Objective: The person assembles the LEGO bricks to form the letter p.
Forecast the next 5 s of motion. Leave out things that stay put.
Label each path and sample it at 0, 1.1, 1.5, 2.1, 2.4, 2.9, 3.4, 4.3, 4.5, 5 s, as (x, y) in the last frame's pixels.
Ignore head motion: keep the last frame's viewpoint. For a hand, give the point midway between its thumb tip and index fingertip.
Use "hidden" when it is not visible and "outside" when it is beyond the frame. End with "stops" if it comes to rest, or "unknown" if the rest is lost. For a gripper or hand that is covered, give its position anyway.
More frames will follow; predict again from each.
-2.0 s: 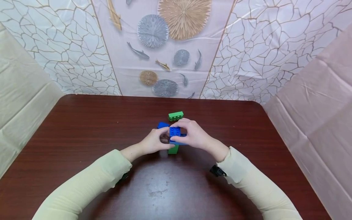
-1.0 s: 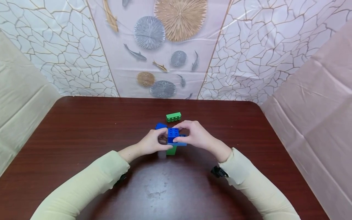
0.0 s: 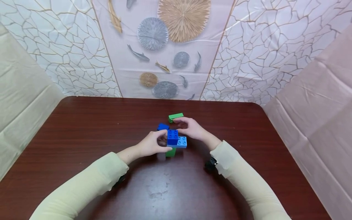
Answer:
dark blue square LEGO brick: (163, 127) (162, 127) (166, 127) (171, 128) (175, 126) (180, 124) (187, 122) (193, 121) (194, 122) (190, 129)
left hand: (173, 145) (173, 145) (173, 144) (175, 144) (175, 144) (176, 142) (176, 139) (180, 137) stops
right hand: (178, 125) (165, 128) (167, 128) (173, 129) (177, 126) (185, 124) (189, 122) (196, 120) (196, 122) (192, 128)

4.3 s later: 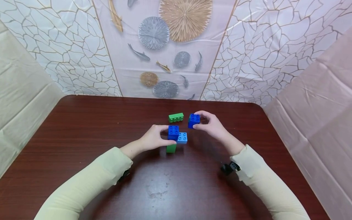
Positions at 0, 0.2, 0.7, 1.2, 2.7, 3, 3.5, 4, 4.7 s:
dark blue square LEGO brick: (194, 121) (194, 122) (190, 129) (188, 130) (189, 133) stops
right hand: (196, 120) (197, 122) (192, 128) (190, 129) (189, 132) (189, 132) (193, 123) (189, 109) (182, 116)

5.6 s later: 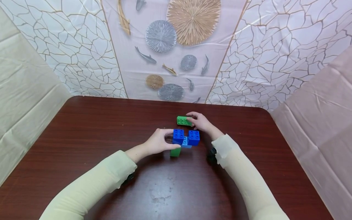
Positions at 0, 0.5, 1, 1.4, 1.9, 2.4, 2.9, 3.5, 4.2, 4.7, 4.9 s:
long green LEGO brick: (184, 121) (186, 121) (187, 116) (189, 114) (190, 114) (191, 117) (188, 127) (185, 132) stops
right hand: (190, 117) (190, 122) (192, 118) (194, 115) (195, 114) (195, 117) (192, 127) (190, 132) (182, 130) stops

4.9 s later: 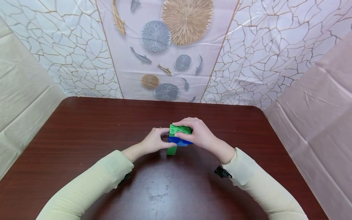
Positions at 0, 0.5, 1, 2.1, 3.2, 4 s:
green and blue LEGO structure: (173, 144) (173, 144) (173, 144) (174, 144) (175, 130) (173, 133)
dark blue square LEGO brick: (188, 142) (190, 139) (190, 139) (190, 135) (187, 119) (185, 123)
long green LEGO brick: (180, 130) (181, 130) (180, 130) (180, 128) (178, 110) (177, 116)
left hand: (181, 138) (181, 138) (180, 139) (177, 148) (175, 139) (172, 142)
right hand: (177, 129) (187, 129) (188, 131) (189, 128) (190, 111) (188, 117)

